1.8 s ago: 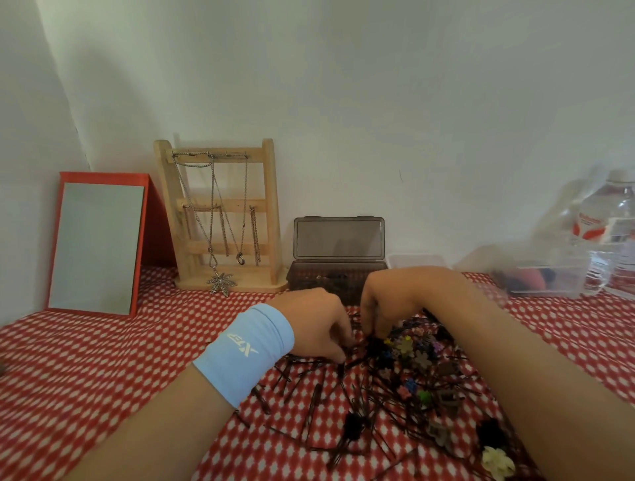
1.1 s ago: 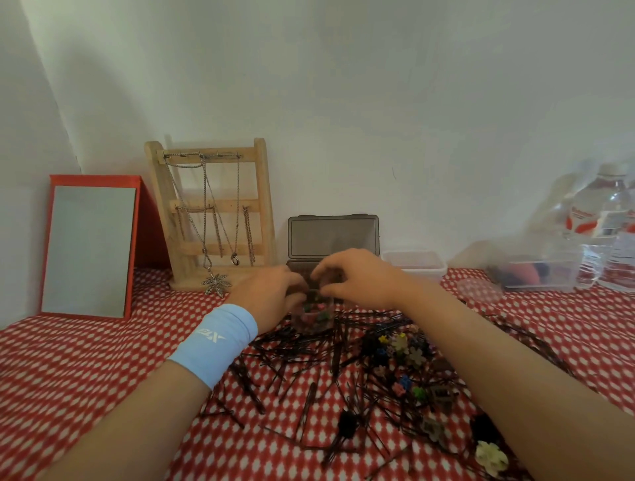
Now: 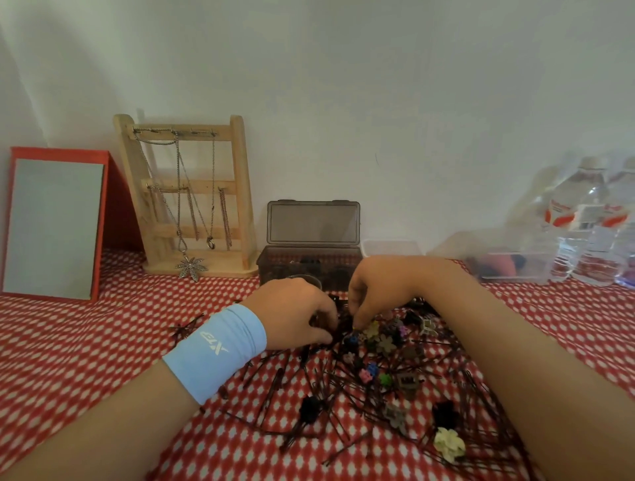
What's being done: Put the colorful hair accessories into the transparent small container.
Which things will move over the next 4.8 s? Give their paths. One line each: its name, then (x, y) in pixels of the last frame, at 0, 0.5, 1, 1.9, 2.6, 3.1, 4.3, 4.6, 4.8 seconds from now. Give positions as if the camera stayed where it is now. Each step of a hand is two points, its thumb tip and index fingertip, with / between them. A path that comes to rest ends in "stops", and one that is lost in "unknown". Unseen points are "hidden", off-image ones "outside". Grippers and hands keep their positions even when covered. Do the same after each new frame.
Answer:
left hand: (336, 332)/(341, 322) (326, 330)/(336, 326) (294, 281)/(303, 263) (313, 280)/(316, 265) (334, 337)/(351, 324) (335, 325)/(348, 316) (304, 310)/(322, 306) (304, 245)/(318, 239) (306, 248)/(317, 232)
right hand: (350, 325)/(354, 317) (343, 313)/(343, 316) (320, 273)/(317, 265) (340, 238)/(332, 226) (361, 326)/(351, 315) (372, 312)/(360, 311) (342, 297)/(331, 300) (337, 234)/(327, 243) (327, 236)/(319, 228)

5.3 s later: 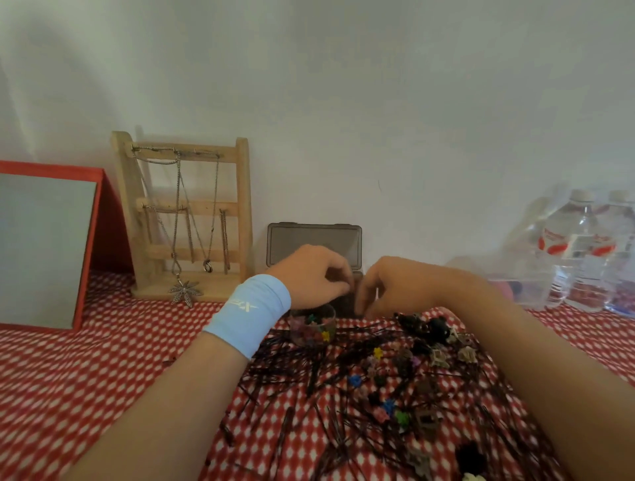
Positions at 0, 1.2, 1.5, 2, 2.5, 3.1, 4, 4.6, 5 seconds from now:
small blue hair clip: (355, 381) (355, 381) (355, 381) (342, 353) (330, 327) hidden hidden hidden hidden
left hand: (348, 284)/(353, 288) (326, 304)/(330, 304) (332, 318)/(336, 315) (360, 376)/(364, 374) (329, 317)/(339, 319) (317, 314)/(309, 293) (394, 350)/(406, 347) (381, 326)/(382, 320) (323, 272)/(324, 255)
right hand: (364, 315)/(354, 315) (358, 360)/(348, 357) (351, 365)/(347, 360) (360, 362)/(352, 355) (349, 350)/(343, 347) (337, 303)/(328, 299) (396, 341)/(388, 336) (410, 362)/(396, 355) (389, 354)/(381, 352)

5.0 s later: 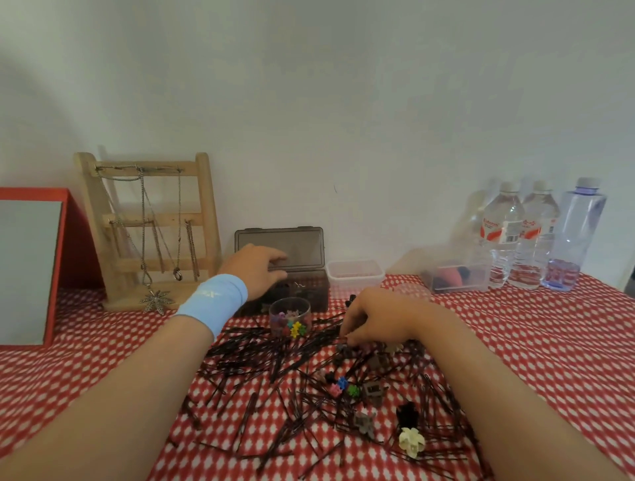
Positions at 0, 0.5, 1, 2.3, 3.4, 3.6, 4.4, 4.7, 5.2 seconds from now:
left hand: (285, 270)/(287, 255) (347, 345)/(352, 341) (317, 301)/(321, 302) (337, 374)/(343, 369) (294, 293)/(304, 290) (301, 296)/(306, 299) (308, 317)/(307, 300) (311, 309)/(316, 292) (345, 390)/(343, 376)
right hand: (345, 338)/(338, 337) (360, 347)/(354, 335) (354, 344)/(343, 337) (338, 355)/(327, 352) (311, 297)/(307, 290) (310, 293)/(306, 288) (310, 293)/(307, 295) (329, 312)/(329, 317) (347, 391)/(345, 382)

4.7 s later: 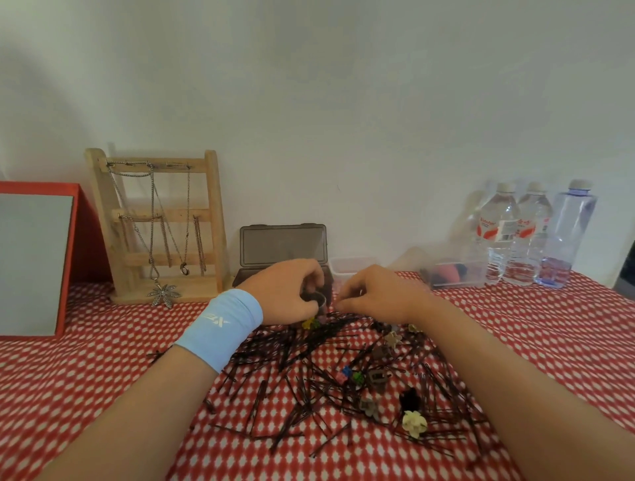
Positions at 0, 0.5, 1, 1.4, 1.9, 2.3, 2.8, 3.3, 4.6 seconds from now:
small blue hair clip: (347, 371) (340, 366) (332, 361) (317, 316) (310, 307) hidden hidden hidden hidden
small pink hair clip: (341, 377) (334, 371) (327, 366) hidden hidden hidden hidden hidden hidden
left hand: (318, 302)/(324, 286) (352, 378)/(349, 366) (326, 355)/(331, 355) (319, 329)/(317, 317) (304, 292)/(308, 282) (370, 307)/(381, 305) (378, 311)/(382, 311) (368, 278)/(376, 283) (287, 264)/(297, 254)
right hand: (336, 306)/(336, 310) (354, 379)/(352, 371) (341, 364)/(331, 354) (314, 324)/(314, 315) (328, 277)/(323, 274) (385, 314)/(378, 314) (391, 298)/(377, 285) (404, 288)/(390, 286) (313, 259)/(309, 233)

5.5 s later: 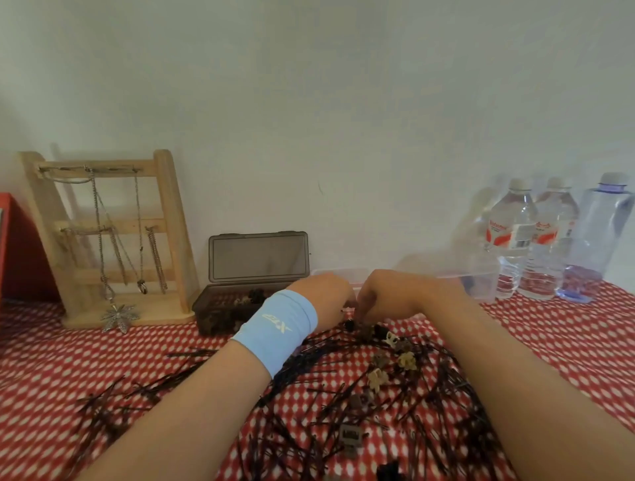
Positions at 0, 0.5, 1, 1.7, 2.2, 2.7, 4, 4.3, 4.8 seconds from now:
beige flower hair clip: (407, 361) (407, 361) (407, 361) (407, 361) (407, 361) (407, 361) (407, 361) (398, 357) (387, 351)
left hand: (342, 307)/(358, 304) (344, 314)/(352, 319) (354, 332)/(361, 330) (316, 284)/(322, 277) (287, 294)/(290, 290) (268, 289)/(277, 274) (380, 354)/(379, 350) (378, 364)/(386, 356) (358, 339)/(359, 338)
right hand: (362, 321)/(351, 320) (361, 326)/(351, 321) (383, 316)/(360, 316) (342, 306)/(334, 300) (328, 326)/(337, 335) (286, 276)/(279, 269) (414, 329)/(390, 330) (399, 358)/(389, 353) (392, 365)/(367, 362)

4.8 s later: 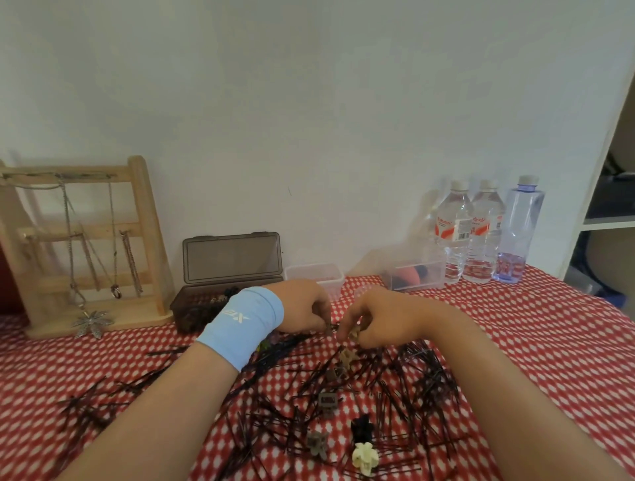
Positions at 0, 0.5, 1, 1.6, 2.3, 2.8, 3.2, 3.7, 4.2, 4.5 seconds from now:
cream flower hair clip: (365, 457) (365, 457) (365, 457) (365, 457) (365, 457) (365, 457) (365, 457) (365, 457) (344, 407) (290, 299)
black flower hair clip: (361, 429) (361, 429) (361, 429) (361, 429) (361, 429) (361, 429) (359, 426) (363, 416) (351, 386) (300, 289)
gray flower hair clip: (316, 443) (316, 443) (316, 443) (316, 443) (316, 443) (316, 443) (316, 441) (313, 398) (298, 366) (253, 293)
beige flower hair clip: (355, 331) (346, 328) (278, 262) hidden hidden hidden hidden hidden hidden hidden
cream square claw clip: hidden (294, 329) (219, 269) (222, 283) (226, 299) stops
left hand: (330, 324)/(331, 322) (307, 319)/(316, 315) (228, 273)/(238, 263) (256, 286)/(257, 283) (331, 406)/(338, 390) (301, 387)/(332, 398) (324, 435)/(332, 421) (316, 407)/(333, 387) (305, 379)/(320, 367) (249, 295)/(263, 288)
right hand: (360, 341)/(338, 341) (332, 349)/(329, 340) (270, 273)/(264, 273) (286, 300)/(275, 303) (338, 354)/(312, 353) (350, 361)/(331, 365) (359, 432)/(340, 419) (368, 423)/(336, 435) (344, 417)/(321, 408) (287, 306)/(280, 301)

